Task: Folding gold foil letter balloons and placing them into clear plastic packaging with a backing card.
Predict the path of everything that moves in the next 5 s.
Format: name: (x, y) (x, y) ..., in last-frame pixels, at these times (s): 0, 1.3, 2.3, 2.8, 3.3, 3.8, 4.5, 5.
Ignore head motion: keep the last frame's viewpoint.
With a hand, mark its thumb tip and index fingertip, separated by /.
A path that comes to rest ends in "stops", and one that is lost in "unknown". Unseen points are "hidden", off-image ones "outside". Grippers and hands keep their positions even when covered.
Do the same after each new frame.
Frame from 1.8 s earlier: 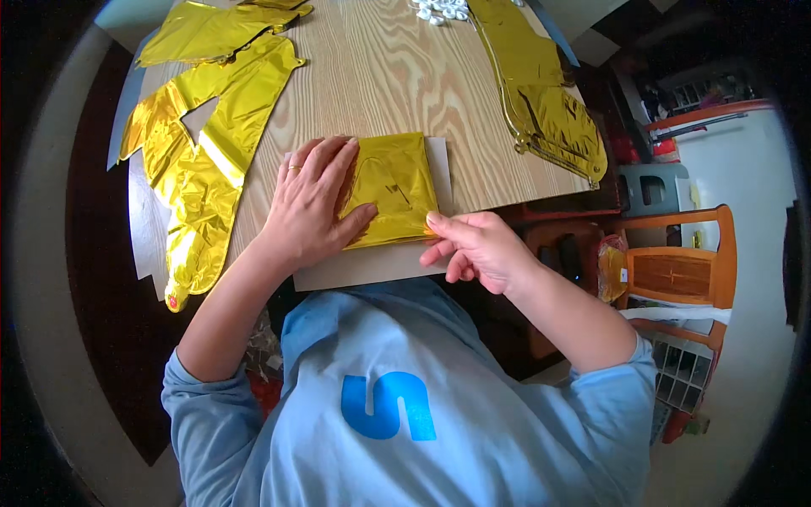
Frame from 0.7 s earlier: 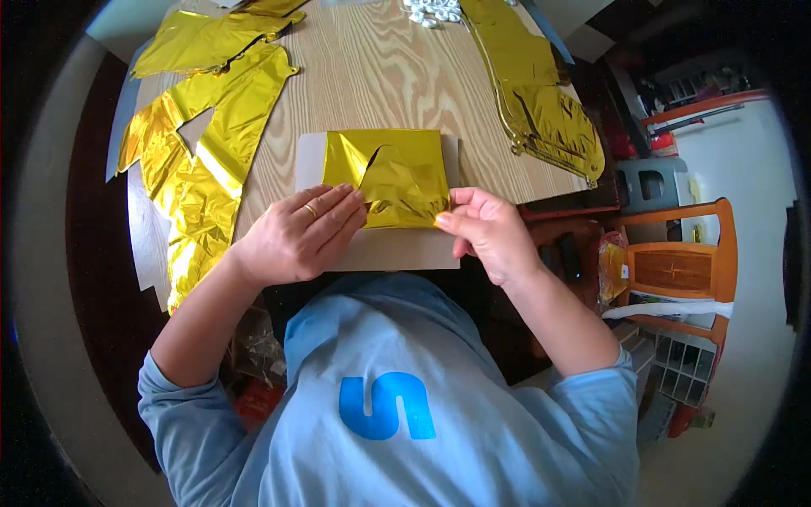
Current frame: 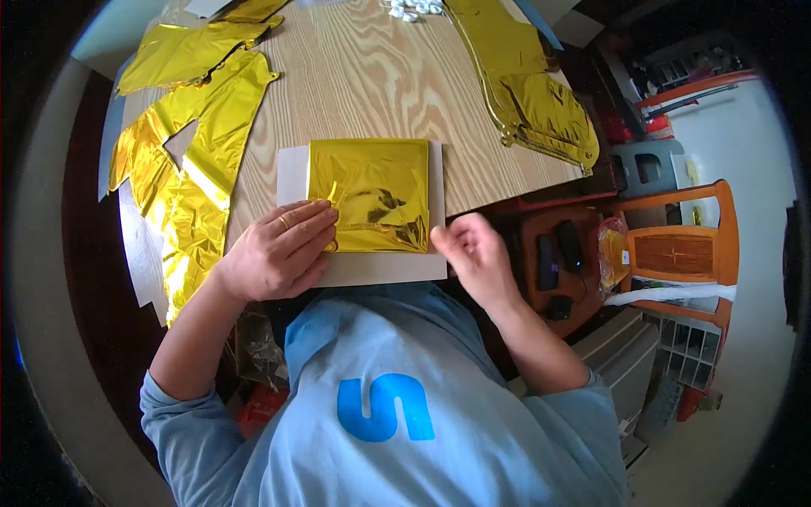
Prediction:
folded gold foil balloon: (369, 195) (358, 196) (348, 211) (350, 205) (363, 195) (352, 192) (348, 192) (344, 190)
left hand: (320, 255)/(330, 228) (374, 192)/(365, 127) (339, 152)/(326, 154) (340, 144)/(317, 161) (353, 135)/(330, 126) (358, 213)/(338, 155) (350, 237)/(315, 165) (397, 201)/(335, 147)
right hand: (431, 231)/(448, 239) (417, 231)/(423, 240) (420, 217)/(429, 217) (423, 213)/(432, 213) (434, 206)/(451, 200) (425, 207)/(448, 183) (341, 204)/(356, 133) (352, 197)/(355, 132)

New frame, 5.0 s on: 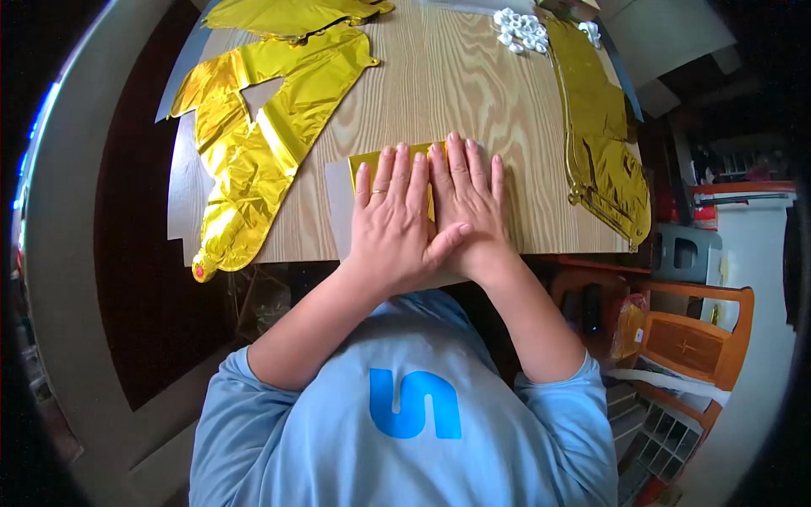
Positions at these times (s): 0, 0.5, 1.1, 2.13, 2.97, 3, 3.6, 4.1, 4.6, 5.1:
folded gold foil balloon: (412, 196) (408, 204) (406, 204) hidden (413, 196) (413, 197) (420, 201) (412, 191) (412, 204) (421, 231)
grey cardboard backing card: (412, 218) (412, 218) (412, 218) (412, 218) (412, 218) (412, 218) (418, 226) (429, 211) (457, 225) (503, 200)
left hand: (461, 225)/(416, 154) (401, 229)/(370, 161) (421, 234)/(387, 162) unknown

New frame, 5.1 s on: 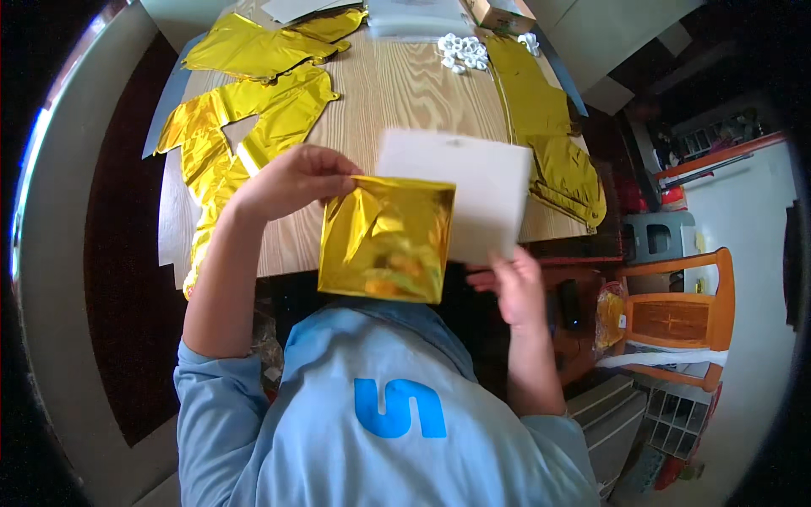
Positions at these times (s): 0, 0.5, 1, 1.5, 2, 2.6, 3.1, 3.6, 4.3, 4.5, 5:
folded gold foil balloon: (387, 238) (395, 220) (380, 226) (382, 225) (387, 200) (388, 192) (392, 181) (391, 199) stops
grey cardboard backing card: (454, 199) (393, 212) stops
left hand: (349, 186)/(355, 186) (355, 180)/(351, 171) (365, 257)/(361, 212) (355, 276)/(369, 244) (346, 252)/(367, 219) (343, 235)/(364, 203) (340, 187)/(355, 169) (339, 194)/(347, 176) (361, 254)/(372, 213) (383, 248)/(370, 193) (394, 243)/(368, 177)
right hand: (496, 247)/(485, 245) (428, 194)/(432, 170) (406, 207)/(402, 169) (404, 210)/(397, 173) (412, 184)/(406, 153) (462, 104)/(467, 105) (429, 235)/(426, 203) (425, 253)/(422, 240) (448, 183)/(445, 156) (401, 198)/(410, 152) (401, 203)/(422, 150)

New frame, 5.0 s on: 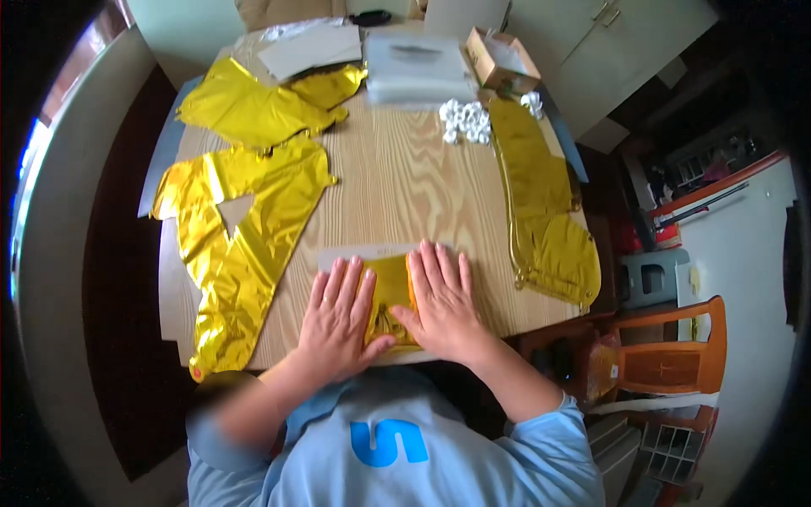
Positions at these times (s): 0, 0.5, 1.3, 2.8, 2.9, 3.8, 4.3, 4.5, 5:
folded gold foil balloon: (388, 299) (400, 300) (394, 293) (395, 296) (395, 296) (401, 304) (421, 338) (417, 332) (453, 346)
grey cardboard backing card: (390, 303) (390, 303) (390, 303) (390, 303) (390, 303) (390, 303) (418, 341) (415, 335) (453, 347)
clear plastic bag with warning text: hidden (414, 69) (388, 157) (391, 180) (391, 180) (376, 198) (376, 227) stops
left hand: (392, 339)/(368, 272) (403, 338)/(378, 273) (338, 233)/(333, 209) (365, 206)/(366, 197) (360, 202)/(365, 192) (362, 219)/(358, 218) (355, 255)/(356, 251) stops
right hand: (400, 297)/(422, 243) (424, 65)/(444, 66) (387, 133)/(396, 138) (388, 262)/(390, 240) (387, 261)/(390, 238) (467, 351)/(436, 359) (447, 364)/(439, 346) (449, 348)/(444, 329) (479, 365)/(477, 359)

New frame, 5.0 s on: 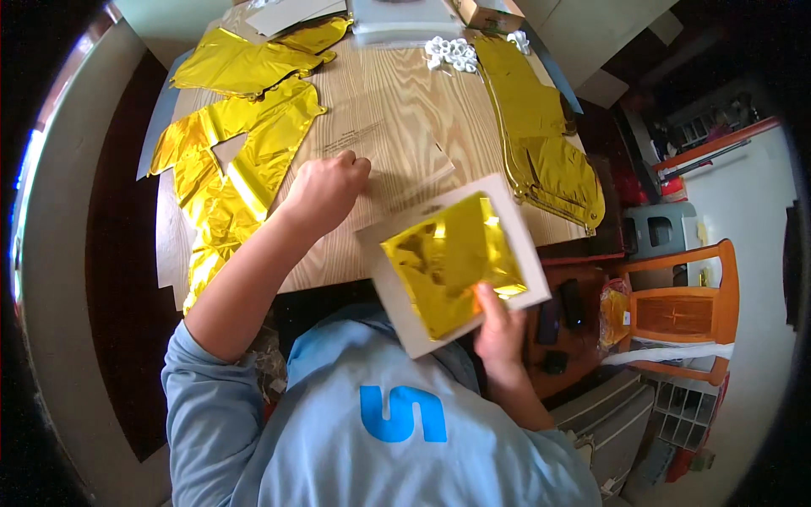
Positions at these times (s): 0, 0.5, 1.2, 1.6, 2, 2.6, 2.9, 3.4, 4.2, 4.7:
folded gold foil balloon: (454, 264) (436, 251) (419, 244) (418, 241) (395, 240) (382, 263) (361, 305) (374, 336) (379, 262) (380, 257)
grey cardboard backing card: (454, 262) (432, 256) (419, 244) (418, 243) (389, 240) (380, 263) (358, 303) (371, 331) (374, 274) (378, 267)
clear plastic bag with warning text: (367, 155) (369, 173) (373, 171) (380, 165) (369, 156) (360, 214) (347, 254) (369, 292) (374, 272) (377, 267)
left hand: (352, 182)/(353, 177) (359, 200)/(360, 200) (357, 208)/(365, 197) (375, 239)/(377, 223) (325, 216)/(337, 197) (330, 282)/(348, 262) (310, 305)/(329, 291) (317, 299)/(314, 261) (348, 342)/(310, 284) (357, 341)/(312, 278)
right hand: (484, 284)/(480, 279) (467, 263)/(463, 249) (445, 266)/(444, 259) (439, 262)/(437, 249) (425, 268)/(426, 243) (422, 281)/(414, 264) (477, 318)/(434, 293) (441, 277)/(422, 273) (432, 319)/(457, 255) (436, 319)/(435, 305)

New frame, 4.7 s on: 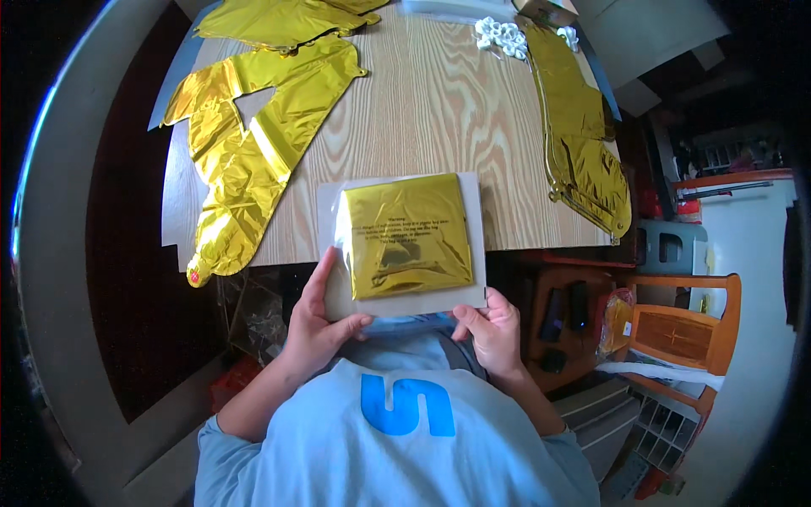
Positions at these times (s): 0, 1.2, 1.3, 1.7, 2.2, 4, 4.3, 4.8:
folded gold foil balloon: (407, 236) (411, 206) (409, 206) (413, 203) (428, 229) (423, 233) (426, 215) (416, 202)
grey cardboard backing card: (402, 246) (404, 216) (404, 217) (409, 213) (423, 236) (418, 234) (418, 219) (409, 210)
clear plastic bag with warning text: (402, 246) (404, 218) (404, 218) (409, 215) (423, 237) (418, 234) (418, 222) (410, 213)
left hand: (372, 322)/(331, 249) (411, 226)/(395, 152) (401, 272)/(389, 196) (396, 286)/(385, 215) (418, 204)/(427, 160) (397, 157)/(403, 144) (402, 256)/(400, 194) (379, 290)/(389, 225)
right hand: (456, 307)/(455, 293) (424, 279)/(410, 275) (426, 279)/(412, 275) (428, 276)/(418, 269) (432, 289)/(417, 283) (438, 294)/(431, 289) (437, 279)/(425, 279) (428, 276)/(418, 272)

